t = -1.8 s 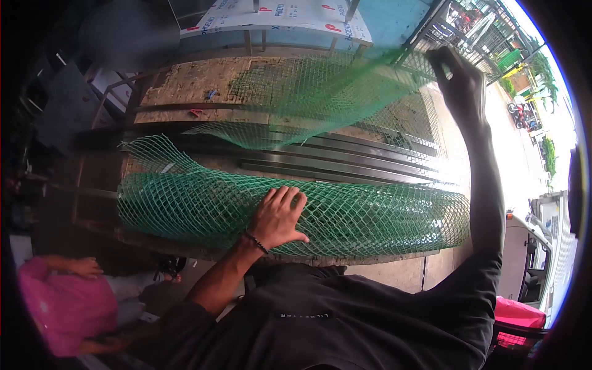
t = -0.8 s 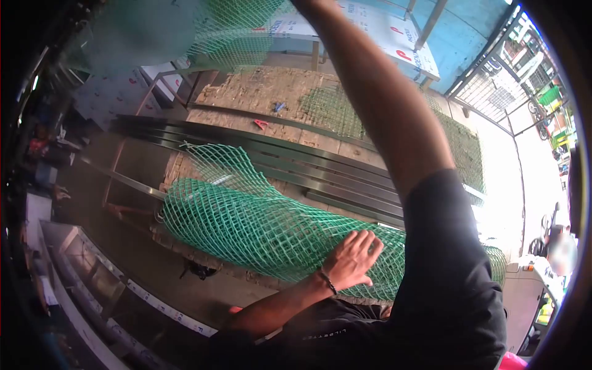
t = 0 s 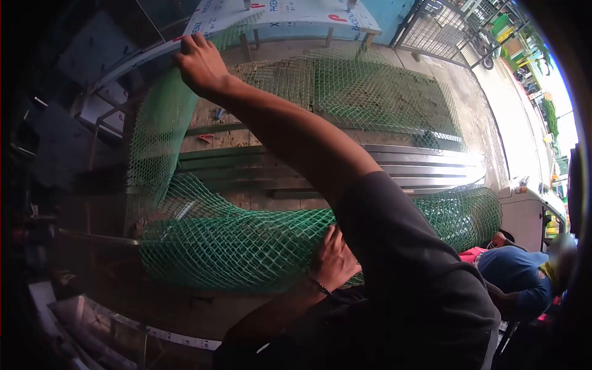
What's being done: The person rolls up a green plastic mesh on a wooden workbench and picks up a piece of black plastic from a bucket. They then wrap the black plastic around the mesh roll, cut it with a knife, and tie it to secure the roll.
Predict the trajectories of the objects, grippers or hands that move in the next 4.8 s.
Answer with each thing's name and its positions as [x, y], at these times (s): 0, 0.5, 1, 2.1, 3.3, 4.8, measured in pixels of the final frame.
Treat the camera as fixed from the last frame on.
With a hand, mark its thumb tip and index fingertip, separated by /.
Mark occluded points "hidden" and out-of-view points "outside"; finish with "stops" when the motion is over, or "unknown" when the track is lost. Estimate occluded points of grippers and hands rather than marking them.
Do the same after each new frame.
green plastic mesh roll: [310, 245] [305, 245] [313, 253] [359, 244] [350, 248] [364, 257]
large green mesh offcut: [165, 120] [190, 140] [183, 130] [197, 167] stops
green mesh offcut: [356, 95] [356, 95] [356, 95] [378, 94] [374, 64] [373, 13]
left hand: [364, 262]/[357, 235] [361, 263]/[356, 228] [360, 275]/[354, 245] [345, 268]/[349, 252] [345, 264]/[350, 250] [361, 287]/[351, 250]
right hand: [182, 69]/[177, 63] [245, 126]/[237, 121] [241, 132]/[233, 124] [330, 87]/[335, 97] [348, 30]/[353, 31] outside

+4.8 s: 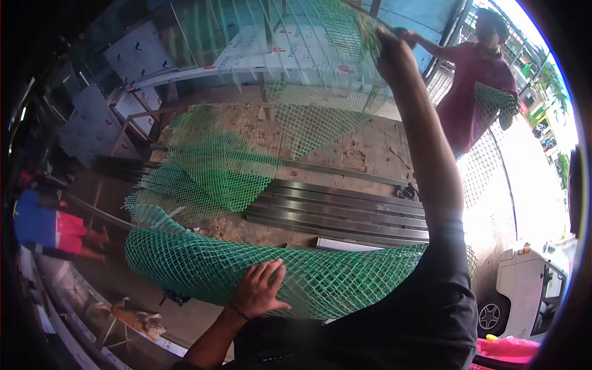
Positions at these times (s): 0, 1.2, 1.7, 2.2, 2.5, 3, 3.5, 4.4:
green plastic mesh roll: [296, 280] [267, 268] [236, 270] [245, 269] [266, 275] [294, 285] [324, 285] [308, 293]
green mesh offcut: [310, 65] [264, 131] [206, 140] [226, 167] stops
left hand: [289, 308]/[282, 269] [277, 282]/[281, 267] [285, 294]/[282, 268] [287, 299]/[280, 267] [288, 308]/[283, 268] [288, 304]/[285, 268] [286, 301]/[286, 270] [311, 306]/[315, 281]
right hand: [373, 39]/[371, 36] [313, 113]/[317, 109] [234, 97]/[234, 91] [237, 152]/[248, 137] [263, 212]/[273, 190] [322, 309]/[328, 261] [320, 303]/[325, 264] [343, 314]/[349, 278]

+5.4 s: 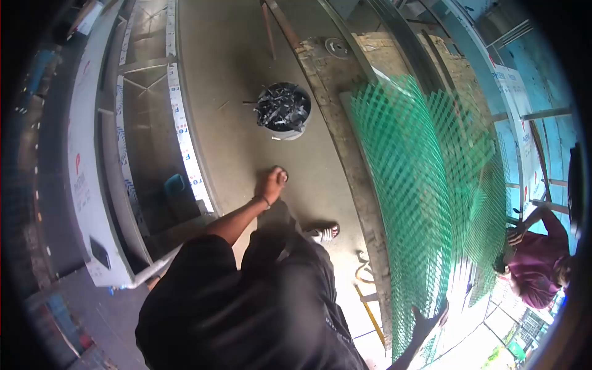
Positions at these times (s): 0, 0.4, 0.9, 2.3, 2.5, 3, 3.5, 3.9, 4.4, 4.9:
green plastic mesh roll: [416, 227] [434, 234] [427, 247] [431, 244] [413, 242] [415, 237] [423, 288] [416, 310] [418, 302] [426, 315]
left hand: [286, 174]/[286, 176] [285, 109]/[282, 106] [287, 72]/[284, 75] [264, 96]/[256, 95] [257, 123]/[249, 116] [243, 159]/[238, 162] [362, 254]/[378, 251] [412, 278]/[447, 280] [419, 271]/[448, 277] [427, 280]/[453, 287]
right hand: [413, 308]/[447, 298] [412, 321]/[446, 307] [414, 324]/[447, 311] [415, 319]/[449, 304] [412, 312]/[446, 301] [410, 306]/[444, 296] [410, 302]/[442, 301] [410, 284]/[437, 289] [419, 277]/[443, 280] [433, 302]/[443, 304]

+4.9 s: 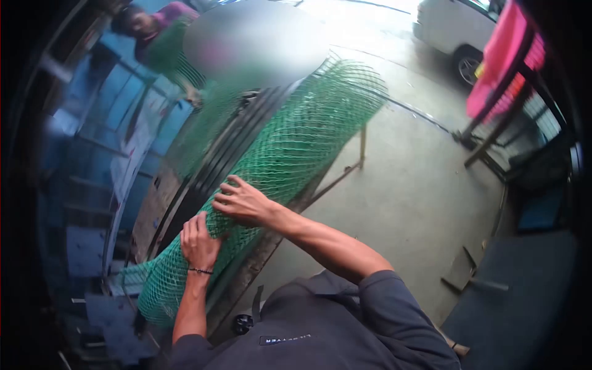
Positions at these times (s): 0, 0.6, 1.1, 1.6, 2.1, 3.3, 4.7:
green plastic mesh roll: [254, 185] [222, 216] [210, 246] [203, 265] [206, 269] hidden [378, 16]
left hand: [224, 234]/[202, 213] [219, 247]/[197, 225] [221, 249]/[198, 229] [277, 348]/[278, 349] [290, 364]/[298, 365] unknown
right hand: [229, 212]/[220, 204] [225, 230]/[205, 214] [228, 241]/[201, 224] [233, 237]/[202, 221] [231, 243]/[207, 221] unknown

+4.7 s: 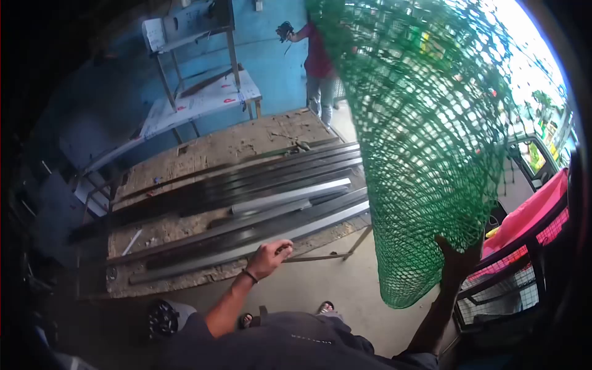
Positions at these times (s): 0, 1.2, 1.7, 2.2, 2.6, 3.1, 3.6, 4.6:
green plastic mesh roll: [426, 157] [376, 137] [346, 147] [310, 155] [289, 178] [220, 183] [201, 198] [216, 200]
bundle of black plastic strips: [285, 32] [284, 112] [270, 120] [199, 169] [123, 167] [129, 214] [110, 202] [141, 196]
left hand: [289, 250]/[288, 246] [287, 135]/[284, 133] [268, 126]/[266, 127] [184, 150]/[181, 155] [119, 156]/[121, 155] [82, 156]/[82, 147] [129, 209]/[132, 209] [206, 201]/[203, 194]
right hand: [431, 237]/[466, 220] [401, 216]/[437, 201] [387, 208]/[415, 188] [363, 198]/[378, 179] [339, 199]/[351, 177] [244, 192]/[252, 168] [211, 203]/[216, 185] [215, 200]/[199, 179]

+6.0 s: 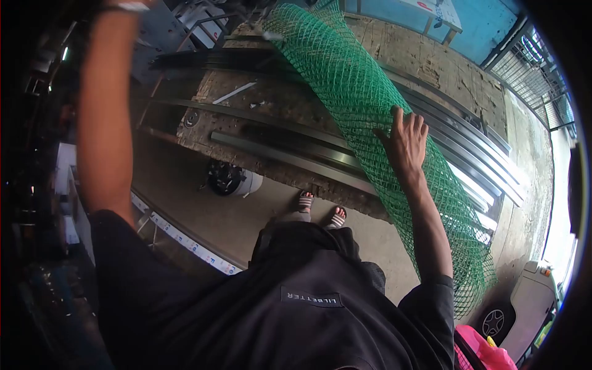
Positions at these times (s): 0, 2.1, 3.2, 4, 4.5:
green plastic mesh roll: [388, 139] hidden [365, 110] [388, 136] [381, 125]
bundle of black plastic strips: hidden hidden [202, 74] [271, 120] [281, 114]

